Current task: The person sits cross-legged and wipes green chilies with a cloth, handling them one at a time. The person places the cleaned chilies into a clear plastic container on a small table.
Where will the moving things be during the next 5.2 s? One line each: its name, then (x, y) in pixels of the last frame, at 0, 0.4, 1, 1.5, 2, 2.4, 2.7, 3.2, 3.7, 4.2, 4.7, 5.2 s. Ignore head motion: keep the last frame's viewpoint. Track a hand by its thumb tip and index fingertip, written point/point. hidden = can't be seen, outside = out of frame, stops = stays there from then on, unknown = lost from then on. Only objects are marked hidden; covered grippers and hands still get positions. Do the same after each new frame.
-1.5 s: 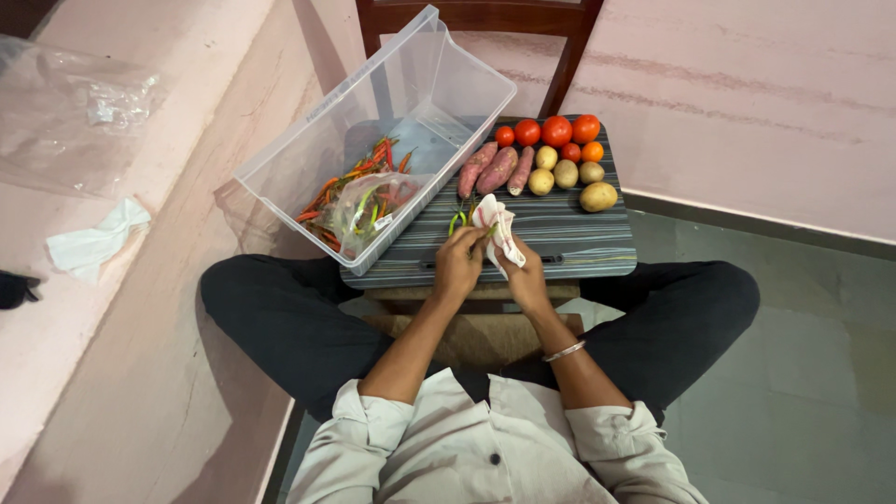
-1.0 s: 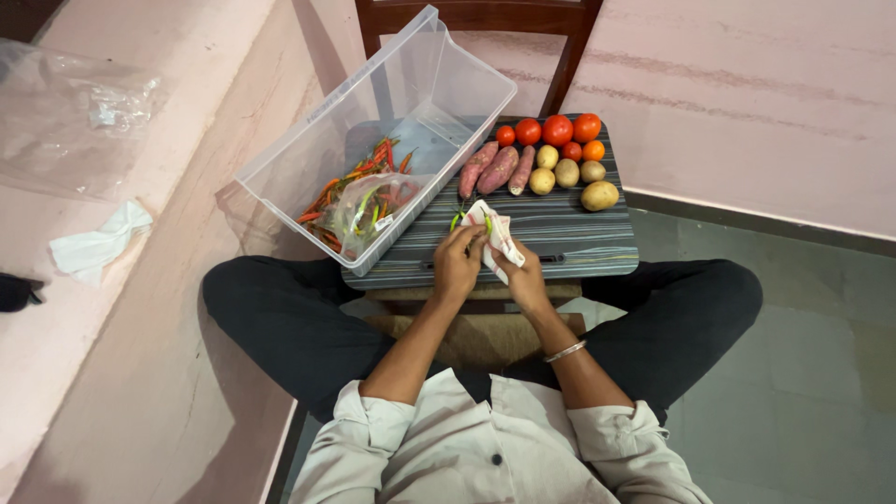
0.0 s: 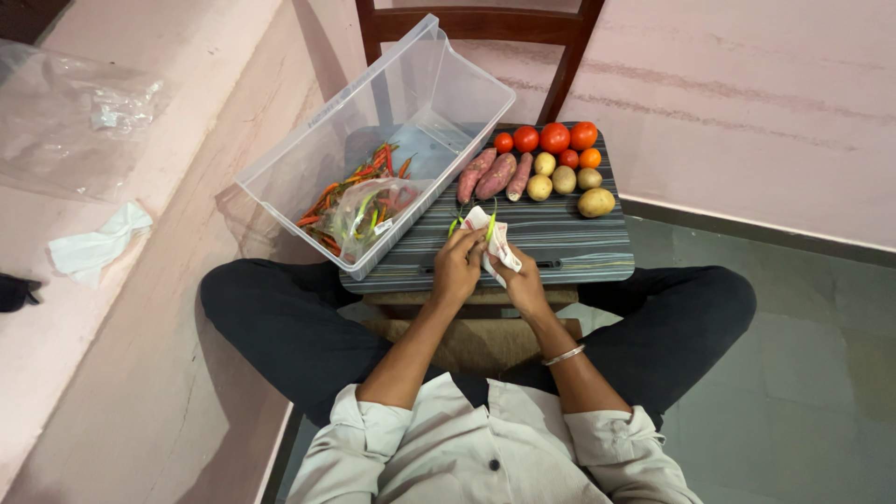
white cloth with red stripes: (496, 244) (494, 242) (491, 244) (493, 246) (495, 244) (500, 236) (503, 233) (495, 247) (495, 262) (489, 267) (483, 273) (477, 276)
thin green chili: (490, 228) (487, 227) (483, 226) (492, 233) (493, 230) (495, 232) (502, 240) (492, 271) (494, 276) (493, 281) (474, 249) (468, 242)
left hand: (483, 244)/(484, 229) (476, 239)/(478, 226) (471, 240)/(473, 226) (479, 244)/(482, 232) (482, 247)/(483, 234) (484, 247)/(486, 231) (496, 256)/(502, 234) (492, 251)/(492, 237) (492, 245)/(487, 245) (483, 243)/(475, 244) (465, 232)/(461, 235) (446, 222)/(445, 223)
right hand: (491, 258)/(488, 245) (490, 260)/(487, 243) (489, 261)/(486, 242) (489, 262)/(485, 246) (491, 260)/(488, 243) (496, 255)/(494, 239) (503, 249)/(501, 238) (506, 247)/(496, 236) (490, 258)/(488, 249) (484, 264)/(485, 252) stops

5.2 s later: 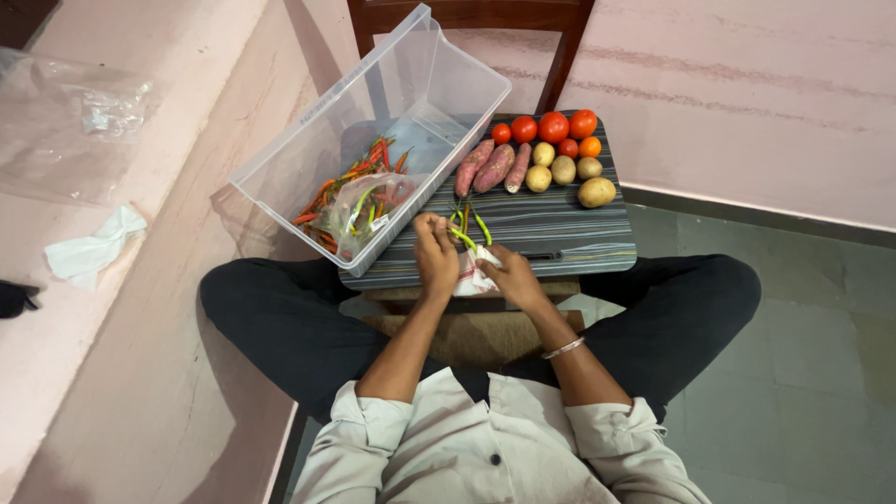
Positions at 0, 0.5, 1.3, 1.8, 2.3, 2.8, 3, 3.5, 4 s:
white cloth with red stripes: (475, 272) (495, 251) (493, 263) (487, 265) (481, 271) (485, 268) (484, 268) (497, 250) (487, 260)
thin green chili: (463, 238) (472, 248) (474, 269) (475, 256) (475, 243) (475, 240) (476, 238) (468, 238) hidden
left hand: (440, 218)/(440, 219) (470, 226)/(467, 219) (480, 236)/(474, 234) (482, 242)/(479, 242) (466, 231)/(464, 231) (483, 235)/(482, 231) (475, 235)/(471, 229) (464, 223)/(461, 211) (482, 239)/(479, 234)
right hand: (479, 264)/(482, 253) (510, 238)/(492, 236) (511, 239)/(488, 243) (481, 258)/(481, 253) (479, 257)/(483, 258) (488, 252)/(481, 254) (482, 252)/(476, 254) (508, 239)/(500, 237) (486, 251)/(481, 242)

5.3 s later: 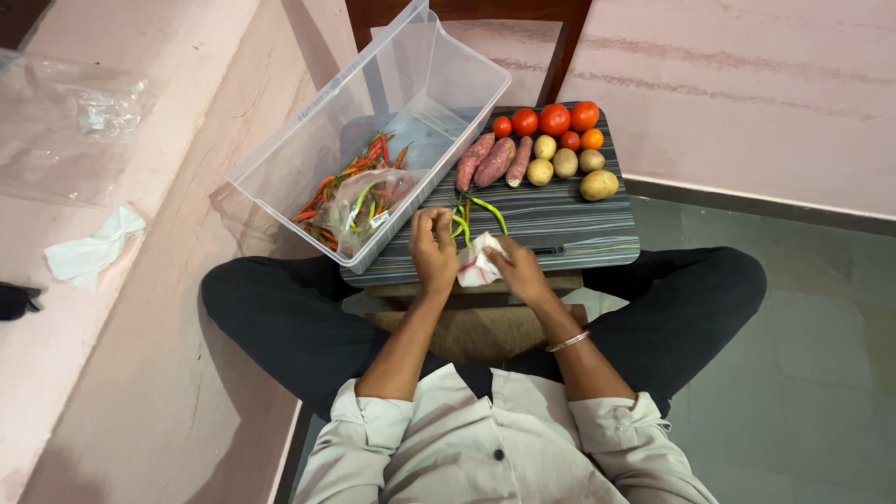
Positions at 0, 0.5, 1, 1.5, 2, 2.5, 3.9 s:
white cloth with red stripes: (480, 260) (490, 254) (488, 258) (482, 260) (478, 261) (501, 230) (489, 256)
thin green chili: (463, 230) (475, 267) (491, 272) (475, 233) (464, 226) (484, 239) (478, 228)
left hand: (446, 213)/(445, 213) (482, 234)/(480, 232) (487, 238)/(483, 236) (466, 224)/(462, 225) (447, 212)/(444, 214) (477, 228)/(476, 226) (486, 230)/(482, 232)
right hand: (486, 249)/(489, 242) (488, 248)/(483, 242) (487, 249)/(490, 240) (480, 249)/(483, 245) (486, 251)/(490, 245) (513, 231)/(504, 226) (490, 244)/(484, 240)

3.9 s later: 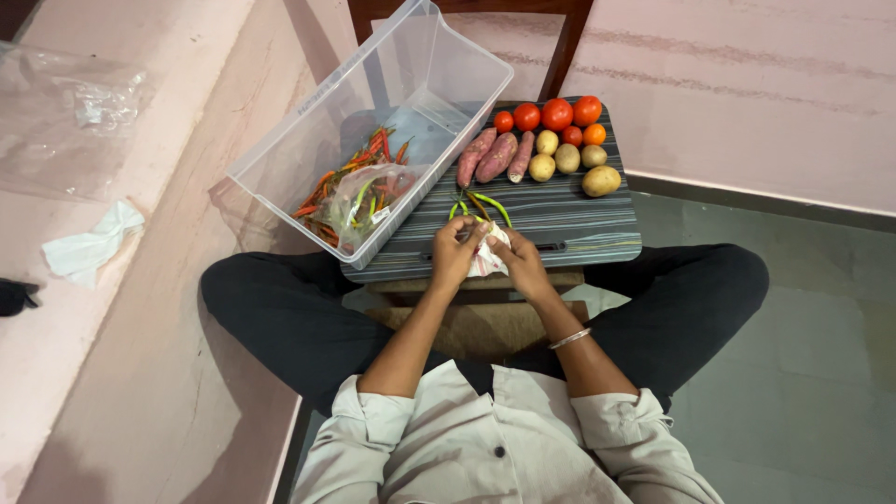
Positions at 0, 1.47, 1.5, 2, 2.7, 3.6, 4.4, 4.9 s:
white cloth with red stripes: (489, 252) (602, 208) (603, 208) (599, 208) (586, 211) (540, 223) stops
thin green chili: (477, 224) (521, 229) (521, 229) hidden hidden (470, 218) stops
left hand: (485, 226)/(481, 227) (527, 198)/(519, 195) (527, 199)/(519, 194) (519, 207)/(519, 194) (504, 211)/(502, 206) (391, 191)/(399, 182) (405, 191)/(401, 192) (404, 190)/(401, 194)
right hand: (490, 239)/(483, 235) (635, 201)/(622, 198) (634, 201)/(621, 198) (631, 202)/(617, 198) (628, 199)/(601, 196) (546, 226)/(546, 208) (552, 226)/(549, 212) unknown

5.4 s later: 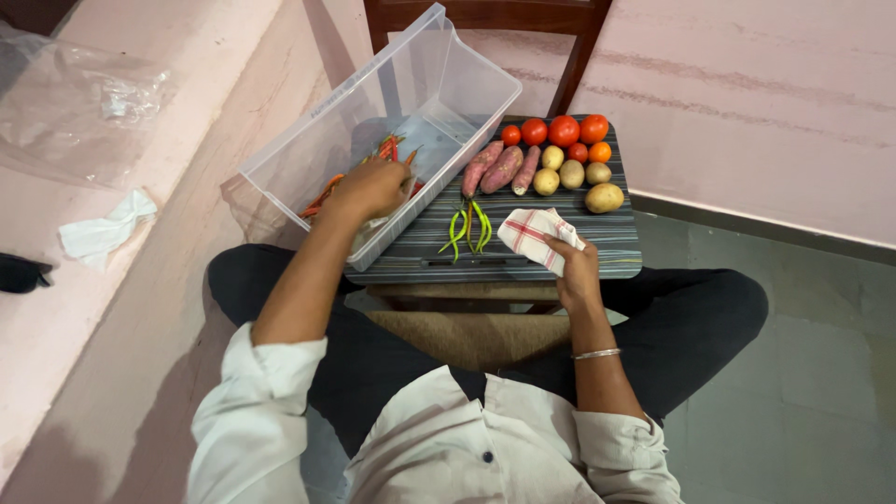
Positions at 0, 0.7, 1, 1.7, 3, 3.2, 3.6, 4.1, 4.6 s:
white cloth with red stripes: (539, 235) (517, 231) (508, 233) (498, 248) (508, 235) (509, 230) (512, 229) (502, 228) (500, 230)
light green chili: hidden (482, 218) (492, 219) (492, 210) (507, 219) (508, 218) (503, 221) (494, 227) (497, 226)
left hand: (399, 186)/(402, 184) (486, 197)/(491, 188) (499, 231)/(493, 218) (488, 227)/(487, 210) (491, 237)/(500, 218) (490, 235)/(499, 216) (492, 234)/(496, 218) (487, 237)/(486, 225) (484, 239)/(485, 228)
right hand: (548, 239)/(546, 224) (524, 240)/(524, 221) (509, 246)/(508, 224) (493, 262)/(491, 237) (505, 251)/(505, 227) (507, 247)/(511, 221) (510, 246)/(511, 225) (502, 249)/(501, 226) (501, 250)/(501, 231)

